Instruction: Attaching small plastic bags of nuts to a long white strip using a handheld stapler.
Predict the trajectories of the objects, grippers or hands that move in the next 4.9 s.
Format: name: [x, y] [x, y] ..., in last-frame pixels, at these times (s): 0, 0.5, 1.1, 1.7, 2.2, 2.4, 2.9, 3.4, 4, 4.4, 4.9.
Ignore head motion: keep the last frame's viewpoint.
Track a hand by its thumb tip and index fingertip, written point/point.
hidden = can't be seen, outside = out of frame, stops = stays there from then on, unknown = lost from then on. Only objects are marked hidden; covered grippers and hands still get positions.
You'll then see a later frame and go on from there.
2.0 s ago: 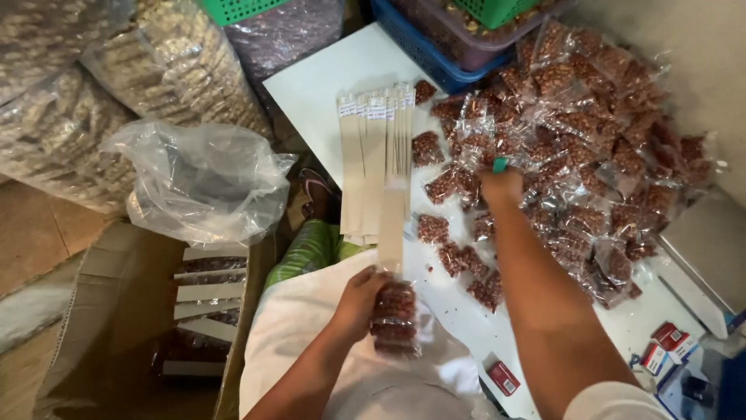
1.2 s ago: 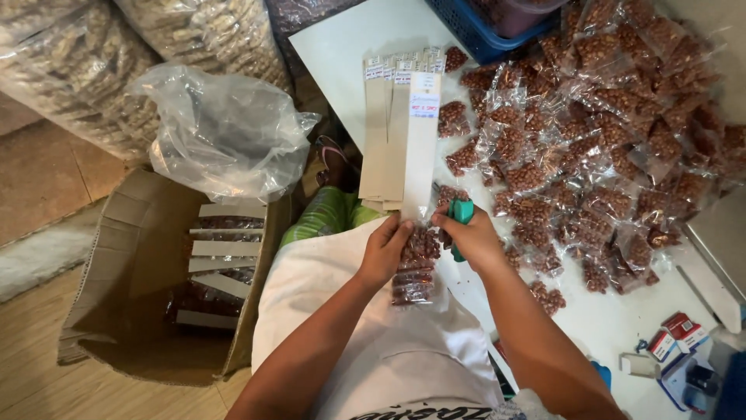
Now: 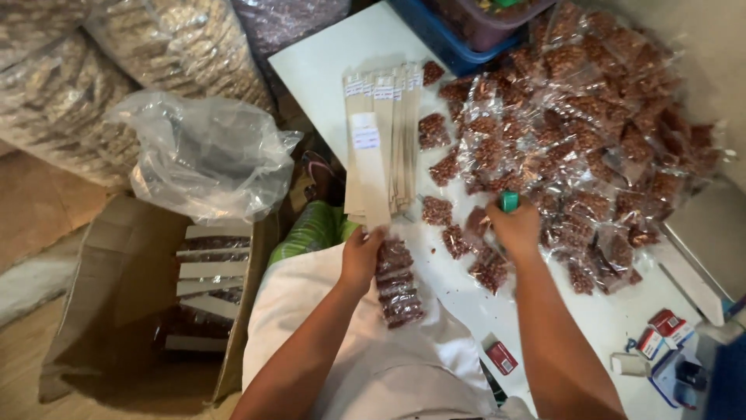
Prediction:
green handheld stapler: [509, 202] [445, 221] [431, 206] [525, 181] [445, 212] [445, 207] [415, 199] [498, 152] [436, 210] [428, 198] [511, 177]
long white labeled strip: [377, 212] [402, 204] [424, 204] [388, 226] [401, 214] [403, 215] [404, 212] [384, 232] [401, 226] [409, 226] [383, 228]
small bag of nuts: [479, 222] [407, 246] [419, 255] [395, 251] hidden hidden hidden hidden hidden hidden hidden
small bag of nuts: hidden hidden hidden hidden [405, 239] [406, 241] [407, 242] [394, 250] hidden hidden hidden
small bag of nuts: hidden hidden hidden hidden hidden hidden hidden hidden [406, 234] [411, 238] [387, 236]
left hand: [383, 233]/[380, 228] [398, 222]/[402, 222] [414, 236]/[415, 205] [389, 232]/[383, 235] [394, 220]/[396, 212] [394, 221]/[396, 209] [399, 229]/[402, 204] [384, 228]/[378, 235] [395, 216]/[397, 210] [399, 222]/[402, 200] [379, 211]/[376, 213]
right hand: [485, 211]/[498, 208] [414, 227]/[430, 231] [452, 156]/[435, 166] [498, 191]/[514, 191] [414, 218]/[427, 218] [413, 210]/[421, 210] [426, 150]/[414, 168] [483, 155]/[495, 145] [410, 206]/[423, 216] [446, 150]/[439, 175] [490, 186]/[515, 181]

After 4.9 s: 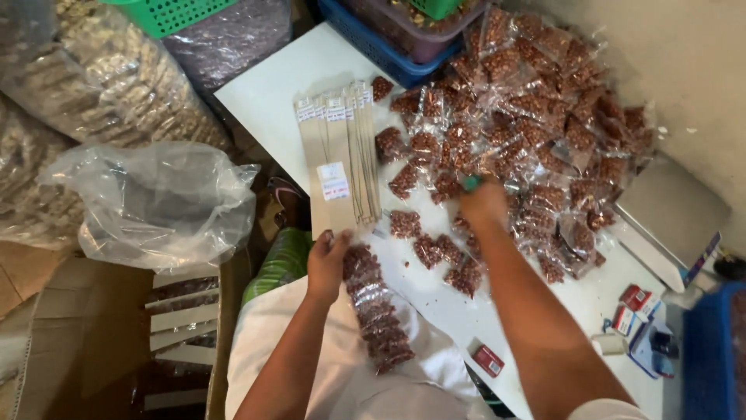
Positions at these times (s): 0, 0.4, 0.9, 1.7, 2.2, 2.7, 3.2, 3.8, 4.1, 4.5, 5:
green handheld stapler: [471, 184] [470, 176] [463, 170] [417, 211] [403, 213] [462, 197] [401, 206] [386, 199] [432, 211] [541, 211] [487, 251]
long white labeled strip: [353, 254] [375, 264] [370, 265] [379, 261] [380, 260] [368, 265] [374, 260] [371, 264] [365, 280] [103, 394] [177, 390]
small bag of nuts: [359, 261] [378, 265] [369, 264] hidden hidden hidden hidden hidden hidden hidden hidden
small bag of nuts: hidden hidden hidden [383, 262] [385, 259] [366, 256] hidden hidden hidden hidden hidden
small bag of nuts: hidden hidden hidden hidden hidden [436, 217] [373, 242] [375, 255] [369, 294] outside hidden
left hand: [346, 238]/[345, 240] [375, 241]/[362, 237] [361, 243]/[354, 236] [368, 242]/[368, 227] [372, 245]/[370, 229] [352, 226]/[351, 219] [360, 220]/[364, 210] [363, 233]/[364, 204] [344, 272]/[347, 274] outside [299, 272]/[297, 250]
right hand: [453, 196]/[476, 187] [460, 187]/[475, 183] [474, 179]/[467, 168] [399, 171]/[414, 179] [406, 174]/[400, 189] [447, 215]/[453, 212] [375, 224]/[384, 215] [402, 161]/[390, 179] [437, 173]/[420, 165] [498, 191]/[511, 208] [474, 251]/[486, 230]

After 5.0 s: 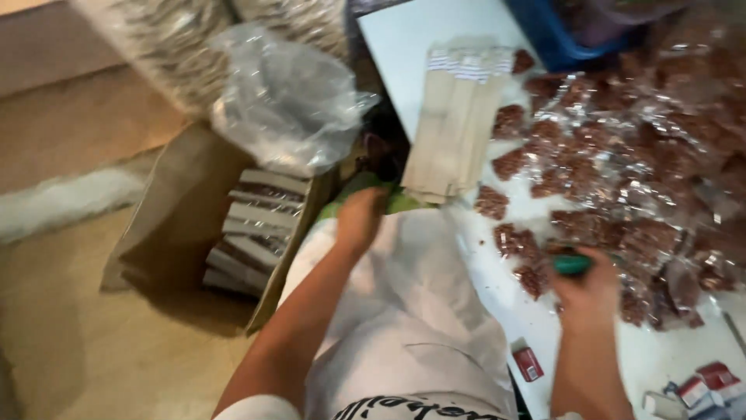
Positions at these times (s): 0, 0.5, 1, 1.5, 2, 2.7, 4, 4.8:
green handheld stapler: [570, 265] [527, 193] [551, 226] [520, 239] [532, 238] [521, 201] [533, 235] [531, 209]
long white labeled strip: hidden [441, 126] [442, 139] [489, 171] [524, 129] [510, 112] [521, 150] [563, 127]
small bag of nuts: [491, 202] [487, 210] [517, 239] [471, 255] [480, 249] [479, 235] hidden hidden
small bag of nuts: hidden hidden hidden hidden hidden hidden [477, 252] [492, 241]
left hand: [377, 213]/[382, 192] [440, 184]/[424, 178] [437, 194]/[437, 191] [477, 223]/[475, 223] [486, 220]/[485, 215] [473, 215]/[475, 201] [480, 219]/[489, 219] [485, 232]/[499, 201]
right hand: [556, 260]/[578, 245] [501, 207]/[520, 204] [524, 240]/[530, 228] [485, 237]/[497, 237] [492, 228]/[509, 230] [565, 166]/[531, 172] [502, 238]/[508, 238] [576, 170]/[542, 183]

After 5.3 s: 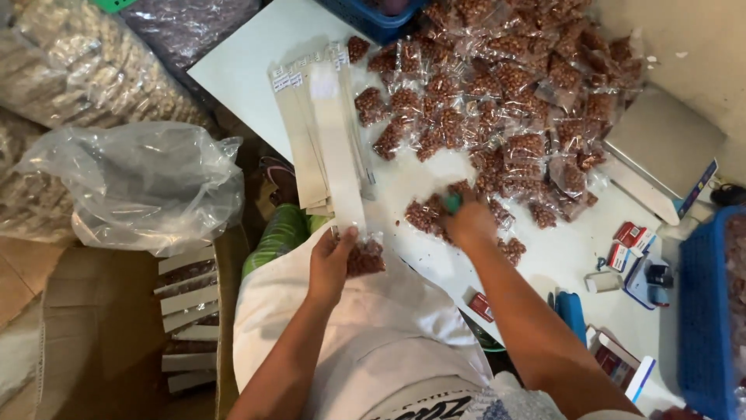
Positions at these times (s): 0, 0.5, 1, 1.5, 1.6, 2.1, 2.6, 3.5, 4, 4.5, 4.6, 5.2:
green handheld stapler: [452, 203] [421, 205] [427, 179] [405, 188] [444, 162] [443, 188] [411, 184] [450, 170] [428, 195] [398, 189] [400, 182] [427, 195]
long white labeled strip: [338, 152] [375, 143] [371, 116] [395, 129] [358, 142] [340, 162] [361, 143] [361, 200] [343, 180] [358, 172] [361, 165] [395, 162]
small bag of nuts: hidden [387, 239] [389, 230] [389, 240] [382, 254] [369, 240] hidden hidden hidden hidden hidden hidden
small bag of nuts: hidden hidden hidden hidden hidden hidden [382, 229] [380, 253] hidden hidden hidden hidden
small bag of nuts: hidden hidden hidden hidden hidden hidden hidden hidden [398, 209] [376, 231] [376, 230] [403, 253]
left hand: [353, 232]/[353, 233] [362, 215]/[373, 209] [370, 218]/[372, 194] [376, 226]/[375, 204] [368, 229]/[367, 220] [354, 214]/[354, 205] [365, 207]/[375, 212] [358, 230]/[362, 221] [361, 223]/[354, 214] [357, 214]/[363, 203] [357, 214]/[361, 201] [388, 239]/[384, 213]
right hand: [435, 211]/[454, 198] [398, 218]/[405, 216] [421, 146]/[420, 161] [405, 145]/[403, 162] [420, 173]/[432, 168] [426, 208]/[427, 201] [387, 204]/[396, 196] [436, 192]/[448, 185] [416, 224]/[410, 206] [376, 207]/[381, 198] [381, 191]/[385, 189] [426, 161]/[431, 175]

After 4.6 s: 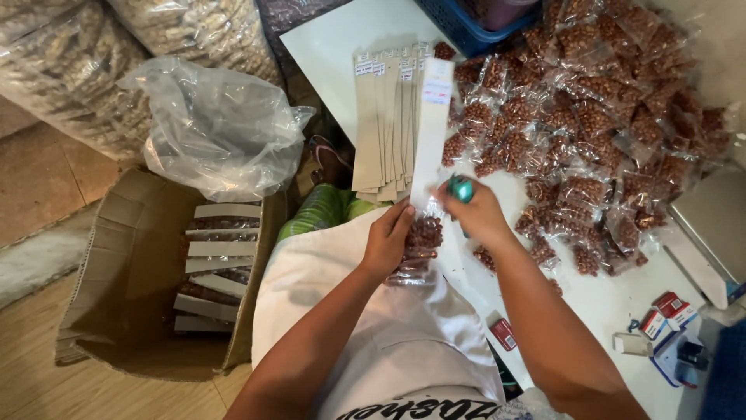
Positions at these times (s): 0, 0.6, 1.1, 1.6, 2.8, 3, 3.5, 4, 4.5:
green handheld stapler: [460, 190] [483, 210] [510, 273] [479, 238] [501, 224] [511, 261] [470, 220] [475, 201] [452, 195]
long white labeled strip: [428, 163] [464, 169] [401, 207] [444, 200] [416, 212] [401, 208] [425, 202] [429, 198] [441, 206]
small bag of nuts: [424, 230] [448, 258] [410, 246] hidden hidden hidden hidden hidden hidden
small bag of nuts: hidden hidden hidden [442, 270] [424, 247] [409, 241] hidden hidden hidden
left hand: [413, 209]/[416, 198] [439, 241]/[438, 216] [409, 223]/[386, 219] [423, 224]/[425, 220] [416, 231]/[412, 221] [401, 220]/[400, 215] [418, 209]/[421, 204] [414, 208]/[419, 201] [426, 221]/[434, 192]
right hand: [439, 194]/[442, 193] [492, 176]/[492, 191] [502, 284]/[525, 265] [460, 248]/[458, 235] [478, 234]/[509, 225] [502, 268]/[524, 257] [446, 231]/[450, 222] [457, 193]/[460, 198] [484, 152]/[466, 160]

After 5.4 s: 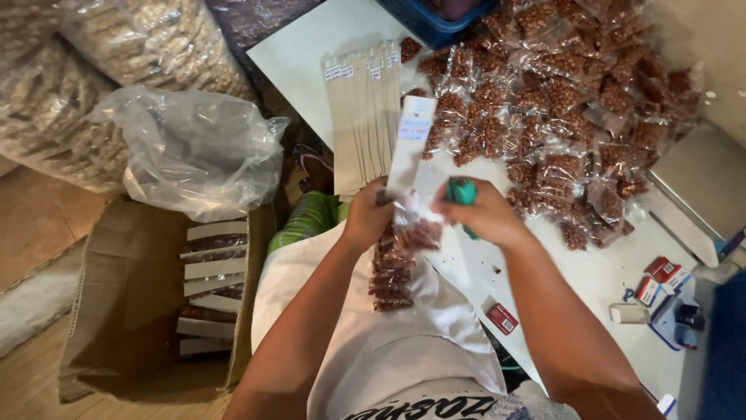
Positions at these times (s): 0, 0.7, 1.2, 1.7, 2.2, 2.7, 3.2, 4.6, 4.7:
green handheld stapler: [462, 195] [438, 168] [565, 213] [571, 259] [474, 202] [471, 165] [450, 176] [455, 153] [437, 155]
long white labeled strip: [397, 192] [414, 188] [419, 207] [386, 209] [406, 208] [414, 211] [420, 213] [410, 215] [410, 215]
small bag of nuts: [418, 233] [416, 214] [428, 280] [393, 222] hidden hidden hidden hidden hidden
small bag of nuts: [540, 275] [540, 275] [540, 275] [534, 274] [429, 232] [422, 210] [431, 216] hidden hidden
left hand: [402, 206]/[400, 187] [404, 192]/[406, 168] [415, 246]/[417, 241] [388, 202]/[380, 198] [410, 194]/[408, 187] [407, 196]/[408, 183] [416, 201]/[419, 182] [401, 184]/[408, 164] [400, 188]/[409, 164]
right hand: [438, 212]/[440, 204] [460, 118]/[443, 126] [538, 211]/[552, 208] [545, 268]/[561, 270] [448, 214]/[451, 201] [456, 148]/[456, 151] [472, 139]/[461, 142] [461, 118]/[452, 130] [449, 114]/[439, 131]

